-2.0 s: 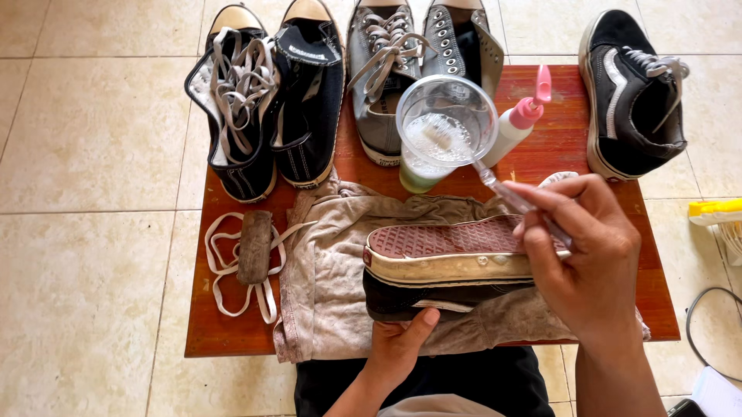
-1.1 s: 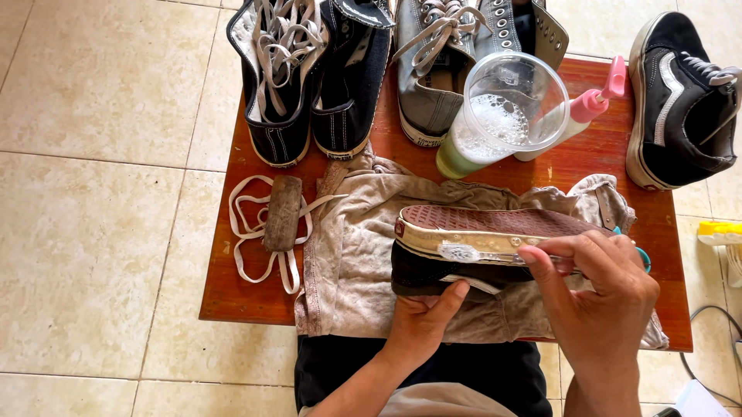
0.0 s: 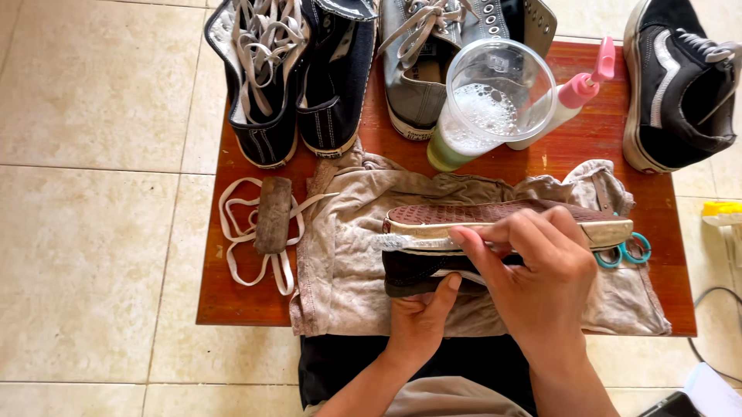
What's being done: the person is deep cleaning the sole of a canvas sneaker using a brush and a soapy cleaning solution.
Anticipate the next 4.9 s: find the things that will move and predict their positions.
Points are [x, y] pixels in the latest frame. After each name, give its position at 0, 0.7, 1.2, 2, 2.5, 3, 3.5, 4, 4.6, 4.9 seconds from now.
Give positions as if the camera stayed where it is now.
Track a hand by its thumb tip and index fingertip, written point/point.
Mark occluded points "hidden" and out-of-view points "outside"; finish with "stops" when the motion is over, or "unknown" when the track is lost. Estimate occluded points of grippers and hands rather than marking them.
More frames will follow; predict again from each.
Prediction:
clear-handled toothbrush: [459, 243] [535, 242] [518, 245] [483, 257] [428, 291] [406, 290] [386, 289] [395, 268] [407, 267] [419, 266]
black unlaced sneaker with white stripe and brown waffle sole: [493, 243] [494, 246] [495, 245] [498, 240] [494, 236] [507, 227] [508, 233] [506, 240] [503, 244] [501, 244]
left hand: [457, 276]/[449, 245] [455, 273]/[451, 250] [460, 278]/[461, 261] [447, 274]/[451, 252] [446, 273]/[447, 306] [424, 269]/[434, 297] [397, 299]/[407, 304] [400, 284]/[397, 254] [411, 298]/[409, 265] [414, 296]/[420, 263]
right hand: [455, 227]/[483, 247] [541, 222]/[567, 251] [522, 226]/[551, 260] [498, 288]/[508, 260] [457, 311]/[465, 299] [465, 279]/[460, 252] [478, 274]/[461, 254] [471, 282]/[454, 264] [470, 284]/[462, 257] [464, 283]/[465, 250]

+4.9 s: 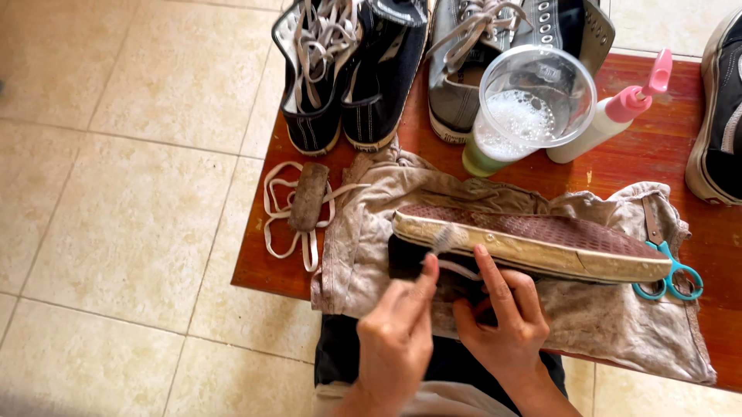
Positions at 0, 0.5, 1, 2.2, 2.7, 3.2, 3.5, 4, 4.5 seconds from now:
clear-handled toothbrush: [431, 263] [402, 257] [419, 263] [415, 259] [407, 255] [396, 246] [393, 250] [402, 252] [399, 251]
left hand: [424, 291]/[430, 259] [407, 282]/[401, 251] [422, 292]/[417, 261] [409, 288]/[418, 257] [406, 284]/[411, 255] [402, 273]/[397, 242] [399, 279]/[392, 249] [406, 285]/[401, 251] [399, 287]/[400, 251]

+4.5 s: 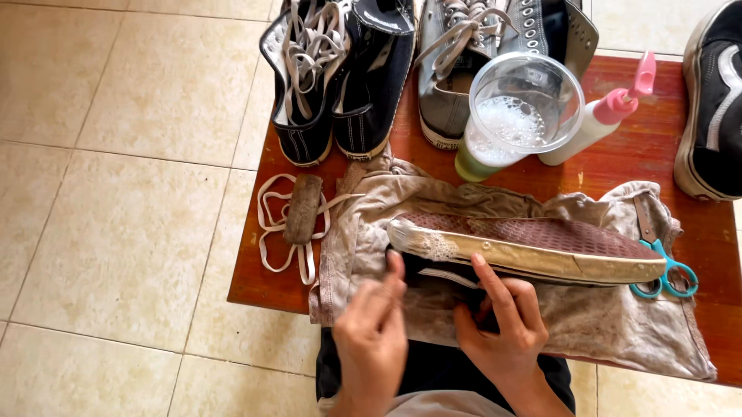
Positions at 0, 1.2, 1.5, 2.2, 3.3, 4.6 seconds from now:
clear-handled toothbrush: [395, 258] [398, 259] [420, 270] [414, 272] [389, 250] [416, 270]
left hand: [397, 295]/[396, 259] [398, 295]/[401, 258] [414, 305]/[423, 267] [412, 310]/[416, 270] [397, 281]/[385, 249] [415, 297]/[416, 267]

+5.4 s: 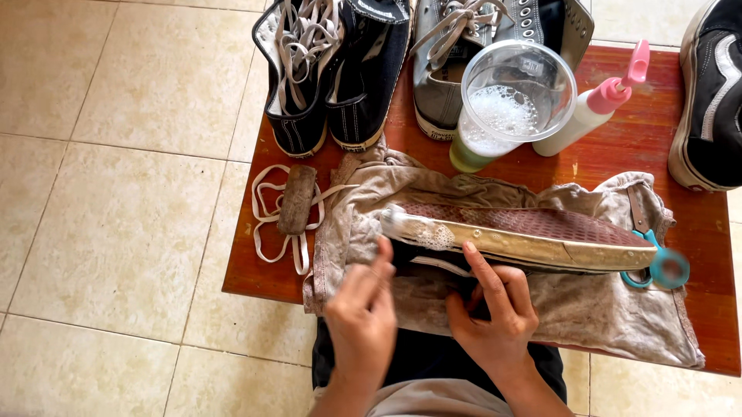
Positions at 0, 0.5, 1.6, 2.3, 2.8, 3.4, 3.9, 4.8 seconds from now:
clear-handled toothbrush: [385, 246] [384, 242] [396, 256] [403, 256] [405, 257] [391, 247] [398, 250] [407, 264]
left hand: [384, 275]/[382, 243] [389, 268]/[385, 237] [403, 287]/[396, 254] [408, 288]/[404, 254] [408, 287]/[407, 255] [397, 276]/[390, 247] [402, 279]/[397, 247] [412, 295]/[406, 259]

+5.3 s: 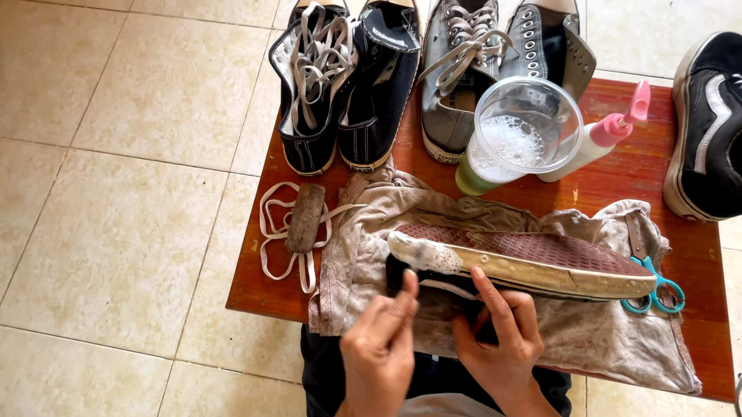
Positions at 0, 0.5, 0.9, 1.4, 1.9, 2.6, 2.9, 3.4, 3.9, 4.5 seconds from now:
clear-handled toothbrush: [410, 278] [409, 274] [434, 280] [423, 279] [428, 284] [404, 268] [409, 271] [408, 268] [389, 266] [419, 283]
left hand: [414, 309]/[410, 276] [412, 305]/[409, 272] [435, 308]/[435, 276] [421, 305]/[424, 276] [423, 307]/[429, 280] [413, 297]/[408, 268] [415, 303]/[414, 271] [411, 304]/[411, 268] [397, 296]/[386, 262] [424, 310]/[419, 280]
right hand: [473, 306]/[478, 274] [471, 306]/[478, 274] [476, 301]/[480, 271] [472, 294]/[480, 270] [469, 301]/[483, 274] [462, 309]/[481, 273] [460, 302]/[483, 271] stops

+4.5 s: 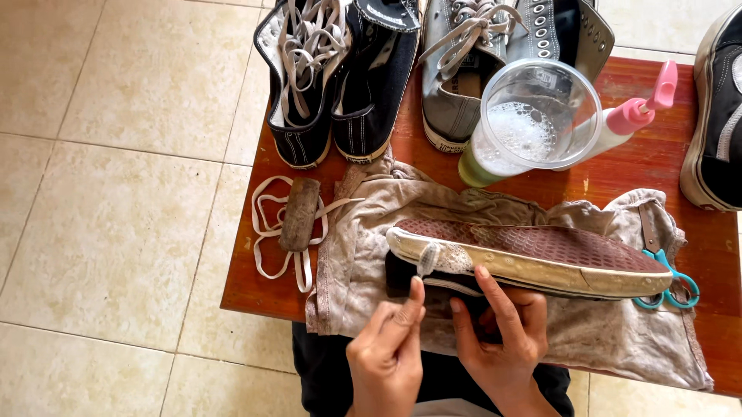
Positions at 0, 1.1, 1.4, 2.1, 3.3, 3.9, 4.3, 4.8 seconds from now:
clear-handled toothbrush: [417, 284] [403, 269] [393, 262] [432, 279] [426, 278] [417, 274] [403, 269] [391, 260]
left hand: [423, 311]/[417, 282] [403, 302]/[410, 276] [400, 293]/[391, 259] [421, 310]/[435, 278] [422, 310]/[428, 276] [412, 309]/[418, 275] [406, 301]/[411, 271] [397, 288]/[387, 256]

